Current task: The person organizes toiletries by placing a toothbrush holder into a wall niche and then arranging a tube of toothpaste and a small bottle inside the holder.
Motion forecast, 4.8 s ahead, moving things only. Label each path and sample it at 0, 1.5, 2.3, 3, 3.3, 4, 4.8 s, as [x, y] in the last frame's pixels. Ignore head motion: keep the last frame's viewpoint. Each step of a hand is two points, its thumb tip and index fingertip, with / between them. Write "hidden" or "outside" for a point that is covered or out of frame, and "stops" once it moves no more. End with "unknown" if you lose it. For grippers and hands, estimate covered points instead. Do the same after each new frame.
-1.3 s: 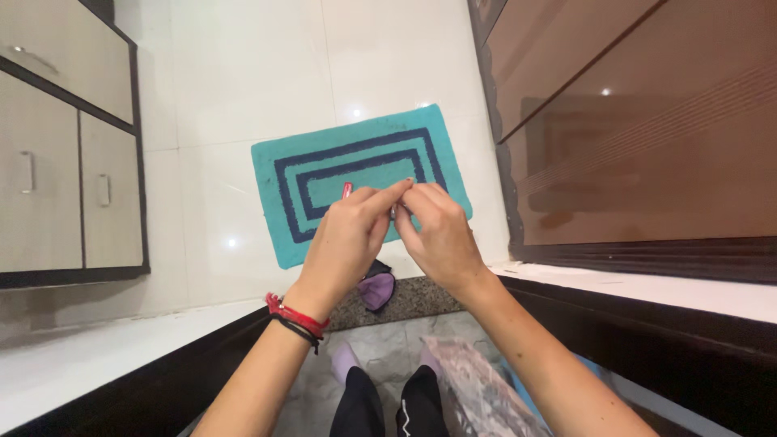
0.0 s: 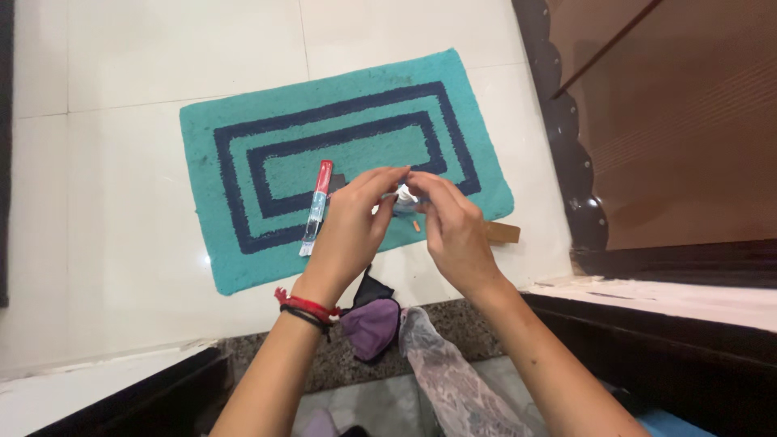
clear hand wash pump bottle: [407, 202] [406, 192] [407, 186] [413, 167] [415, 161] [404, 150] [401, 128]
left hand: [391, 196]/[406, 167] [390, 196]/[401, 176] [398, 198]/[400, 176] [408, 182]/[406, 150] [409, 183]/[409, 137] [402, 173]/[399, 127] [402, 152]/[397, 110]
right hand: [432, 204]/[411, 175] [409, 207]/[406, 175] [409, 202]/[406, 175] [419, 168]/[420, 135] [425, 158]/[418, 127] [424, 135]/[412, 112] [421, 114]/[410, 99]

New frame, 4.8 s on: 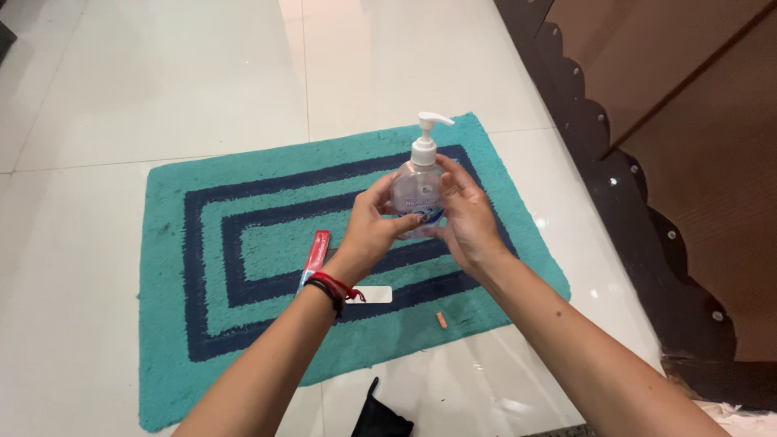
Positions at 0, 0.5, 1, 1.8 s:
clear hand wash pump bottle: [419, 191] [416, 120] hidden hidden
left hand: [420, 221]/[414, 171] [415, 173]/[399, 98] unknown
right hand: [448, 171]/[431, 157] [455, 92]/[435, 70] unknown

